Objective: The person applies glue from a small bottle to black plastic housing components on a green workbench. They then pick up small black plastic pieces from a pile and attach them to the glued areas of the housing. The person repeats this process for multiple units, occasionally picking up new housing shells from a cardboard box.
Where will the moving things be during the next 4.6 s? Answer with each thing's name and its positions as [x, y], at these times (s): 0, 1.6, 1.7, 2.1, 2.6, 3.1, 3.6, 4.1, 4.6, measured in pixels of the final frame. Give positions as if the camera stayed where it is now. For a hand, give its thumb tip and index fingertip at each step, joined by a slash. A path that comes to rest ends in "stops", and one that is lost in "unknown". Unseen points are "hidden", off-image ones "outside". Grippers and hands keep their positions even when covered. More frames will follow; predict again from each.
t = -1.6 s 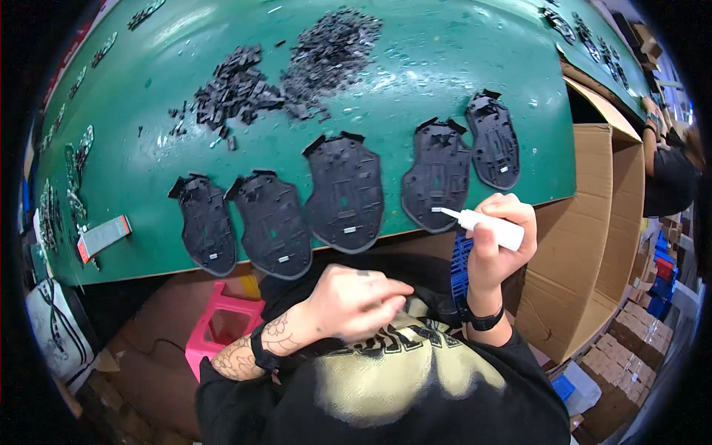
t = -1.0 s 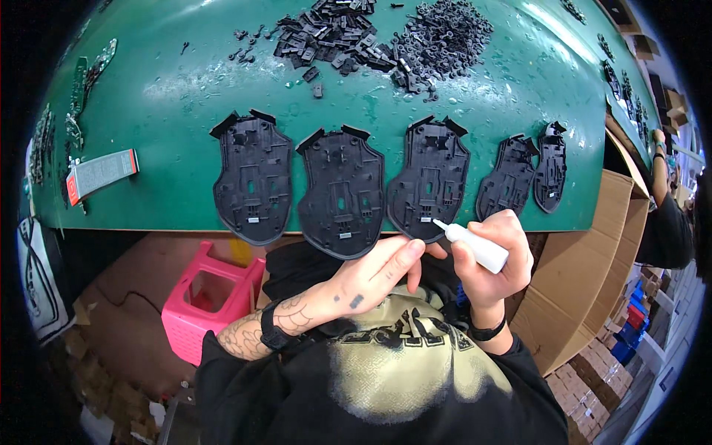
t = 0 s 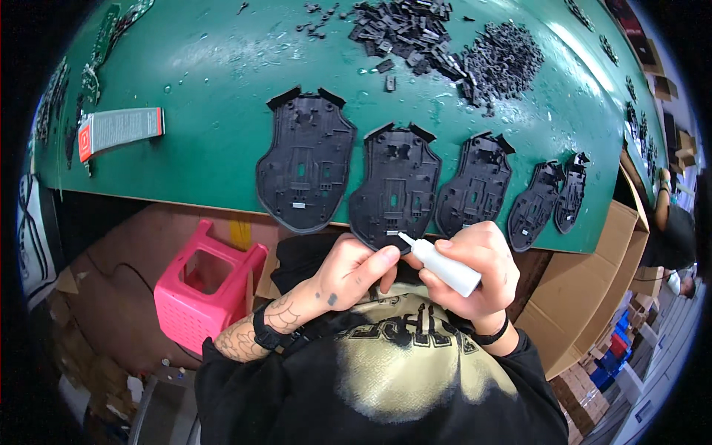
small white glue bottle: [445, 267] [342, 232] [343, 233] [364, 225] [348, 246] [204, 70] [185, 79] stops
left hand: [391, 248]/[400, 279] [301, 219]/[353, 247] [301, 219]/[353, 246] [313, 233]/[350, 261] [366, 244]/[360, 193] [229, 74]/[218, 57] [192, 138]/[184, 126] [306, 113]/[283, 75] [288, 129]/[266, 90]
right hand: [420, 264]/[443, 242] [350, 239]/[340, 203] [350, 237]/[339, 201] [363, 236]/[364, 193] [369, 246]/[353, 209] [356, 0]/outside [318, 47]/[289, 27] [420, 20]/[424, 15] [421, 31]/[415, 22]

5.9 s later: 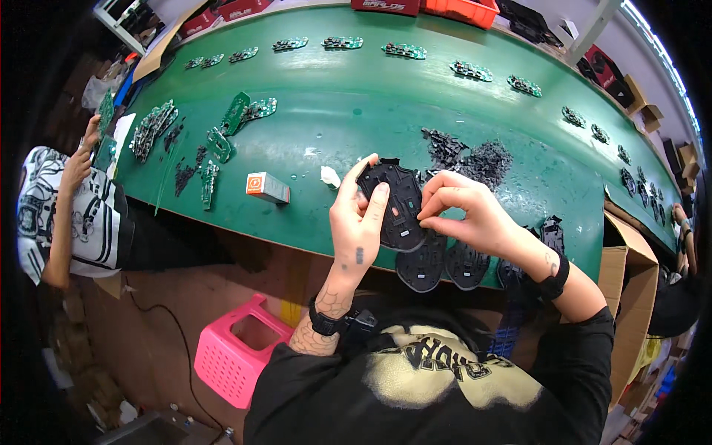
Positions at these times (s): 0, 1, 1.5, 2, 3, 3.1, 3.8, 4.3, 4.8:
black plastic mouse housing: [396, 206] [379, 227] [408, 186] [472, 188] [599, 165] [602, 168] [619, 171] stops
black plastic mouse housing: [422, 266] [422, 266] [422, 266] [422, 266] [422, 266] [422, 266] [422, 266] [414, 244] [400, 224]
left hand: [382, 187]/[371, 161] [361, 210]/[349, 184] [383, 180]/[355, 147] [445, 183]/[425, 142] [355, 226]/[353, 204] [358, 224]/[356, 203] [418, 235]/[411, 212] [409, 229]/[399, 204] [389, 209]/[383, 188]
right hand: [430, 228]/[430, 219] [413, 180]/[409, 174] [435, 189]/[433, 183] [475, 185]/[473, 173] [603, 162]/[618, 171] [606, 166]/[620, 174] [514, 160]/[512, 155] [503, 167]/[502, 159] [504, 166]/[507, 160]

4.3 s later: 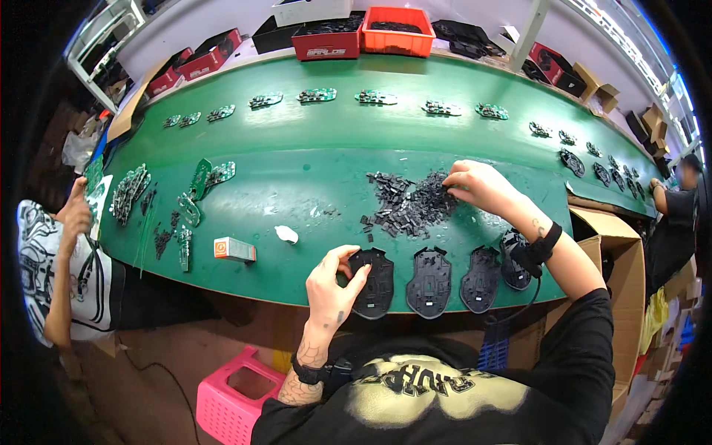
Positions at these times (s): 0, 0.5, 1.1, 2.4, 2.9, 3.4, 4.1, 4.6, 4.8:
black plastic mouse housing: [370, 284] [354, 268] [358, 260] [351, 259] [347, 260] [347, 261] [347, 260] [339, 261] [339, 270]
left hand: [366, 270]/[354, 248] [344, 255]/[337, 236] [346, 245]/[340, 230] [338, 241]/[331, 226] [333, 242]/[326, 225] [335, 242]/[328, 227] [337, 242]/[330, 225] [327, 244]/[318, 227] [325, 255]/[316, 236]
right hand: [453, 193]/[451, 185] [452, 192]/[453, 186] [441, 184]/[438, 177] [401, 258]/[393, 255] [401, 259]/[385, 255] [384, 266]/[372, 260] [383, 270]/[374, 262] [374, 238]/[363, 221] [380, 235]/[369, 230]

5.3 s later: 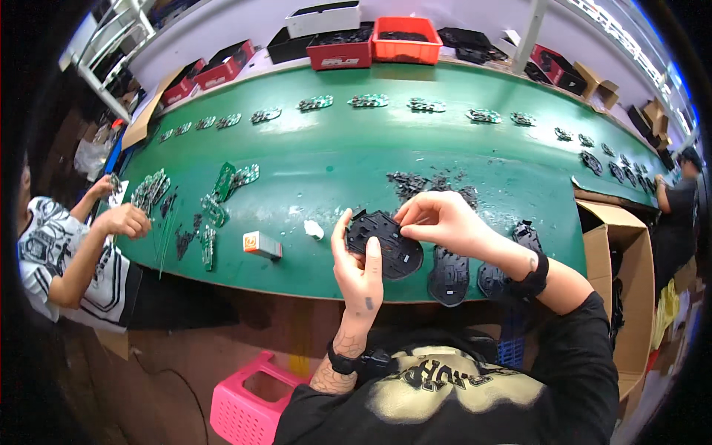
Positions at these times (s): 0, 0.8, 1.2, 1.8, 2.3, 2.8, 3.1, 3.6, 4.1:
black plastic mouse housing: [388, 245] [460, 228] [483, 226] [569, 159] [582, 159] stops
black plastic mouse housing: [448, 276] [448, 276] [448, 276] [448, 276] [448, 276] [448, 276] [445, 270] [481, 206] [476, 194]
left hand: [371, 238]/[343, 212] [432, 223]/[417, 193] [450, 221]/[431, 183] [359, 258]/[343, 235] [375, 261]/[372, 249] [435, 265]/[429, 244] [421, 260]/[414, 242] [474, 189]/[469, 180] [465, 183]/[456, 162]
right hand: [406, 234]/[407, 228] [464, 230]/[466, 227] [464, 224]/[456, 212] [570, 155]/[584, 158] [564, 147]/[562, 143] [507, 158]/[504, 152] [505, 155]/[508, 152] [553, 144]/[549, 137] [504, 215]/[502, 205]

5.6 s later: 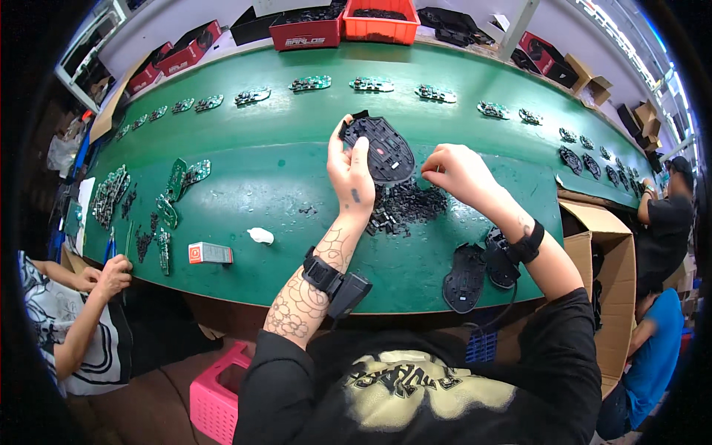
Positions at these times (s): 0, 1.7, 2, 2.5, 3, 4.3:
black plastic mouse housing: [382, 150] [426, 188] [429, 183] [440, 191] [442, 196] [535, 164]
left hand: [361, 138]/[353, 118] [412, 180]/[391, 156] [413, 181]/[393, 151] [419, 190]/[401, 155] [419, 195]/[407, 169] [450, 251]/[444, 228]
right hand: [427, 177]/[427, 173] [444, 157]/[441, 149] [437, 173]/[439, 169] [442, 188]/[443, 182] [442, 180]/[445, 180] [536, 152]/[542, 155]

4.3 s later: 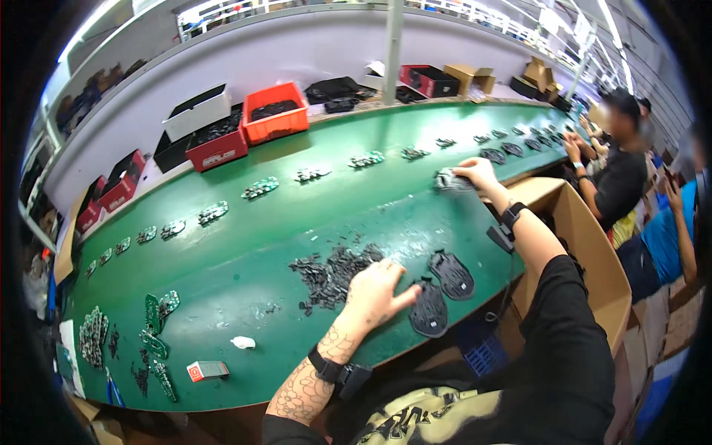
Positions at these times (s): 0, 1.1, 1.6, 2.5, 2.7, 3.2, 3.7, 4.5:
black plastic mouse housing: [427, 308] [417, 294] [382, 263] [383, 268] [380, 267] [391, 277] [409, 306] [372, 255]
left hand: [415, 290]/[401, 274] [415, 283]/[409, 265] [373, 248]/[365, 236] [377, 253]/[371, 241] [376, 253]/[369, 241] [387, 260]/[383, 243] [413, 287]/[420, 262] [370, 259]/[343, 234]
right hand: [453, 170]/[459, 169] [387, 210]/[386, 205] [407, 244]/[400, 242] [409, 275]/[408, 270] [404, 276]/[407, 267] [368, 208]/[370, 207] [319, 257]/[318, 252] [394, 251]/[391, 245]

